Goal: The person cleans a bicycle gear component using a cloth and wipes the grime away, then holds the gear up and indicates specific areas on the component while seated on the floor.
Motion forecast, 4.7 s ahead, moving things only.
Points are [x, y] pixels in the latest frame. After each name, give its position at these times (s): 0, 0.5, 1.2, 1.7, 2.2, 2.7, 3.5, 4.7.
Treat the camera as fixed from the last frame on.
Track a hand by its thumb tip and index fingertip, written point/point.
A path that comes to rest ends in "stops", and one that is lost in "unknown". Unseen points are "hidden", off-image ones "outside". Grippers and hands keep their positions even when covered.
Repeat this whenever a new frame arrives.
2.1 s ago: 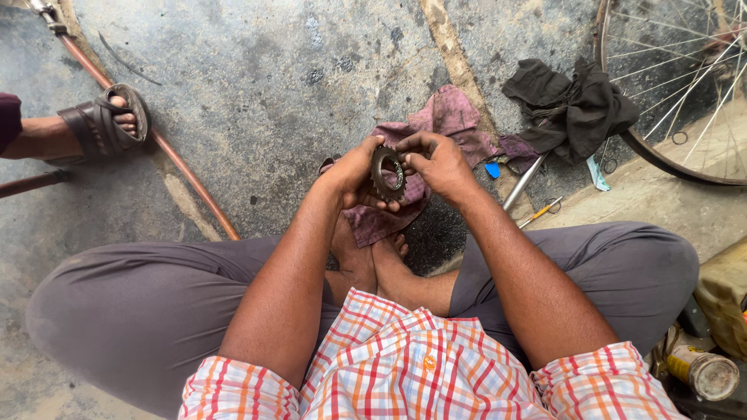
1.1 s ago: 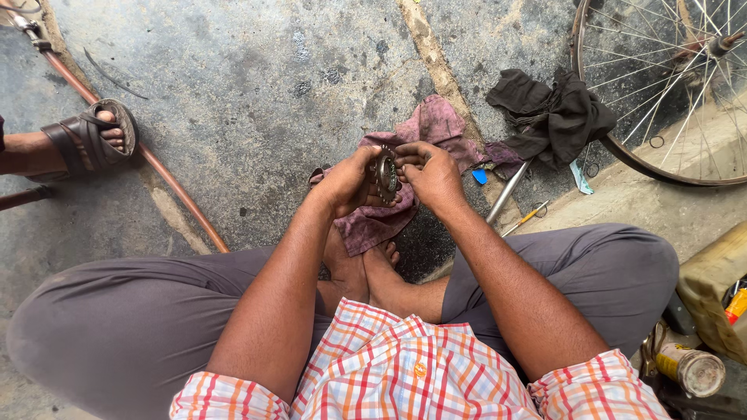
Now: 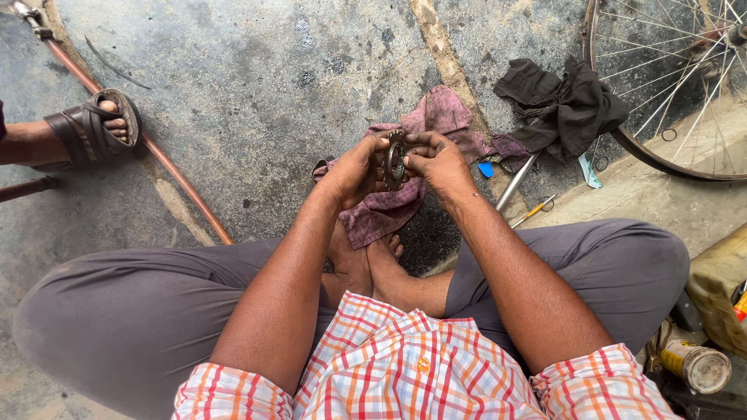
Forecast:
dark metal bicycle sprocket: [396, 159] [394, 158] [389, 161] [385, 156] [387, 152] [366, 148] [395, 175] [423, 195]
left hand: [384, 143]/[402, 134] [383, 138]/[400, 143] [371, 131]/[395, 142] [367, 124]/[400, 142] [363, 113]/[407, 135] [351, 115]/[375, 145] [387, 129]/[413, 149] [428, 141]/[452, 181]
right hand: [407, 159]/[409, 141] [405, 158]/[407, 140] [403, 156]/[407, 144] [404, 159]/[410, 142] [437, 136]/[435, 119] [408, 165]/[401, 153] [440, 177]/[406, 162] [478, 231]/[447, 215]

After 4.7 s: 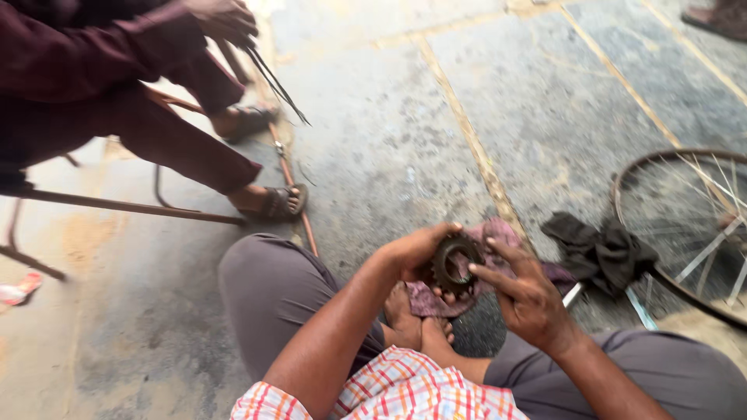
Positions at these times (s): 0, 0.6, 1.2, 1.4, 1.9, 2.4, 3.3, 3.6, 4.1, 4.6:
dark metal bicycle sprocket: [456, 264] [481, 276] [429, 263] [416, 256] [410, 222] [420, 214] [445, 212] [438, 211] [433, 227] [428, 209]
left hand: [460, 223]/[478, 255] [475, 233]/[494, 262] [407, 214]/[457, 249] [392, 207]/[450, 236] [379, 175]/[436, 201] [400, 193]/[427, 180] [431, 194]/[458, 186] [452, 226]/[438, 162] [435, 223]/[436, 187] [429, 212]/[424, 175]
right hand: [500, 285]/[475, 267] [504, 298]/[495, 275] [467, 292]/[462, 252] [447, 286]/[439, 250] [466, 236]/[445, 225] [454, 255]/[438, 228] [452, 237]/[453, 224] [491, 223]/[495, 214] [478, 220]/[478, 215] [477, 224]/[475, 221]

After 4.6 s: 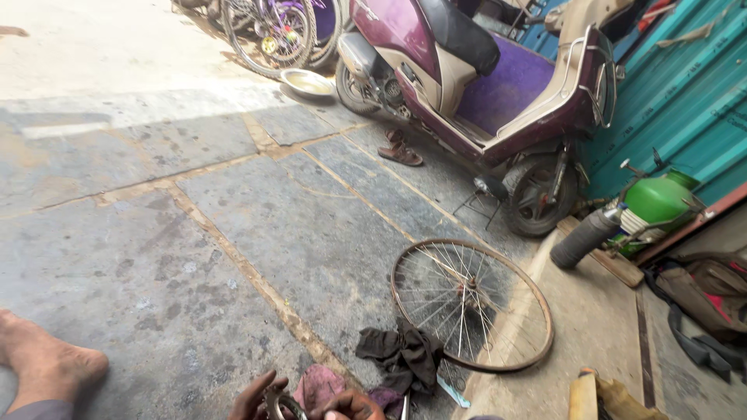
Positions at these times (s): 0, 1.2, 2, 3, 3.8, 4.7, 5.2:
dark metal bicycle sprocket: [284, 407] [286, 409] [292, 411] [285, 416] outside [285, 409] [292, 414]
left hand: [285, 411]/[272, 369] outside/[287, 367] outside/[286, 369] outside/[284, 371] [292, 404]/[285, 410] outside/[282, 371] outside/[290, 375]
right hand: [332, 410]/[330, 406] outside/[303, 411] outside/[317, 415] outside outside/[308, 397] outside/[321, 415] outside

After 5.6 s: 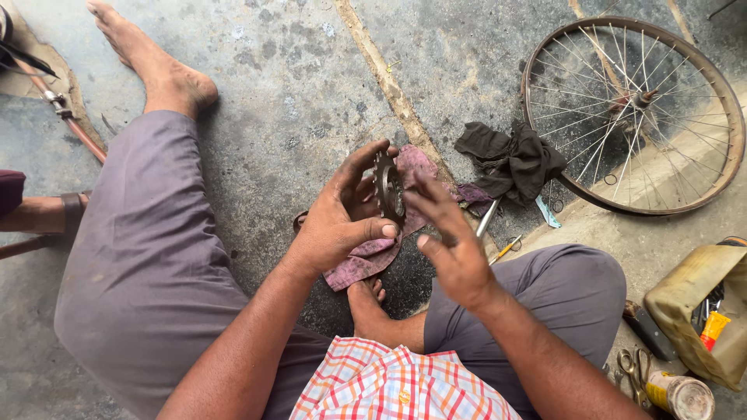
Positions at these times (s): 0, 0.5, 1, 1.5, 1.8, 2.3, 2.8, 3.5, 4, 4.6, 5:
dark metal bicycle sprocket: [390, 190] [391, 245] [391, 251] [390, 226] [389, 233] [350, 290] [410, 208] [412, 207] [425, 228] [413, 210] [418, 227]
left hand: [399, 236]/[381, 144] [373, 183]/[429, 234] [388, 192]/[411, 237] [371, 178]/[418, 210] [366, 223]/[400, 199] [341, 309]/[346, 253] [417, 257]/[397, 161] [417, 254]/[410, 160] [435, 272]/[425, 176] [432, 260]/[400, 156] [426, 271]/[407, 166]
right hand: [423, 245]/[409, 201] [441, 217]/[414, 211] [440, 229]/[396, 241] [436, 237]/[403, 221] [429, 265]/[403, 237] [380, 318]/[366, 289] [425, 251]/[420, 199] [431, 262]/[418, 211] [461, 245]/[465, 176] [464, 252]/[459, 187] [449, 286]/[431, 195]

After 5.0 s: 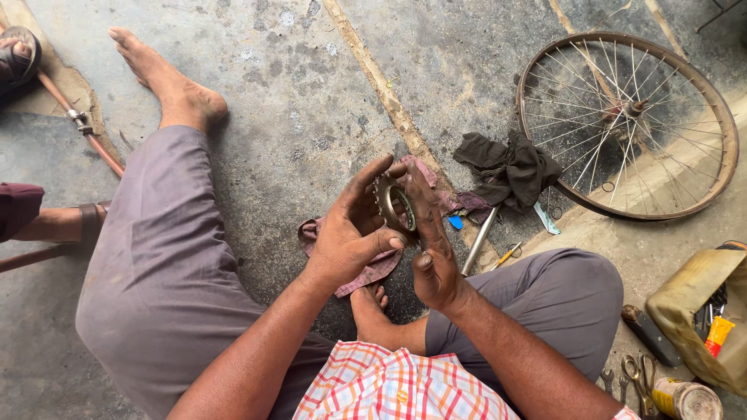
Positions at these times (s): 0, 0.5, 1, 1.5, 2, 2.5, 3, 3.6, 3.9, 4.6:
dark metal bicycle sprocket: [397, 208] [384, 201] [387, 207] [367, 203] [350, 199] [334, 195] [315, 187] [322, 188] [325, 183] [318, 165]
pink checked cloth: [385, 231] [385, 231] [385, 231] [385, 231] [385, 231] [385, 231] [357, 243] [359, 240] [370, 230] [371, 227]
left hand: [403, 244]/[387, 156] [387, 239]/[375, 151] [391, 251]/[378, 155] [438, 263]/[447, 193] [386, 242]/[408, 192] [341, 199]/[319, 159] [309, 169]/[293, 162] [319, 171]/[301, 162] [322, 167]/[303, 160] [295, 169]/[299, 118]
right hand: [423, 257]/[408, 181] [417, 273]/[412, 196] [428, 276]/[403, 214] [456, 209]/[440, 182] [369, 208]/[362, 189] [389, 242]/[393, 216] [356, 284]/[337, 275] [347, 278]/[345, 257] [354, 271]/[347, 265] [344, 269]/[340, 249]

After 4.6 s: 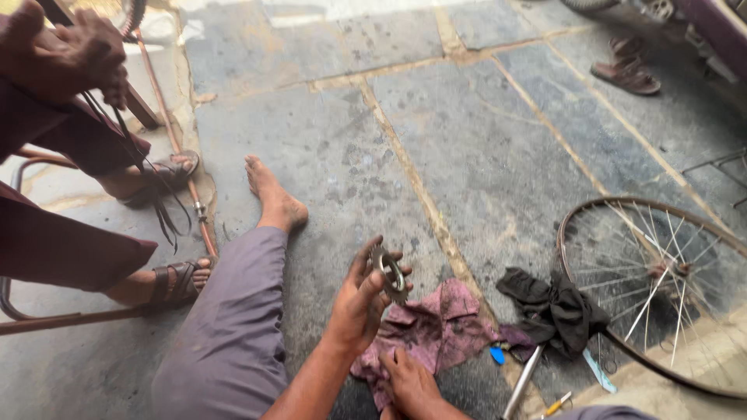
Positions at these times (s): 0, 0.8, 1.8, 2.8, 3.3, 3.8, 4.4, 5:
dark metal bicycle sprocket: [390, 275] [403, 304] [389, 344] [390, 346] [403, 327] [408, 332] [402, 335] [385, 349]
pink checked cloth: [423, 338] [439, 311] [430, 326] stops
left hand: [375, 275]/[379, 239] [397, 276]/[395, 279] [393, 316]/[398, 332] [391, 320]/[400, 334] [395, 297]/[410, 319] [404, 304]/[415, 330] [398, 305]/[407, 328] [389, 317]/[382, 336]
right hand: [385, 384]/[384, 361] [420, 336]/[413, 326] [415, 343]/[417, 334] [402, 321]/[411, 315] [418, 324]/[418, 323] [417, 333]/[419, 333] [422, 338]/[419, 337] [422, 346]/[418, 340]

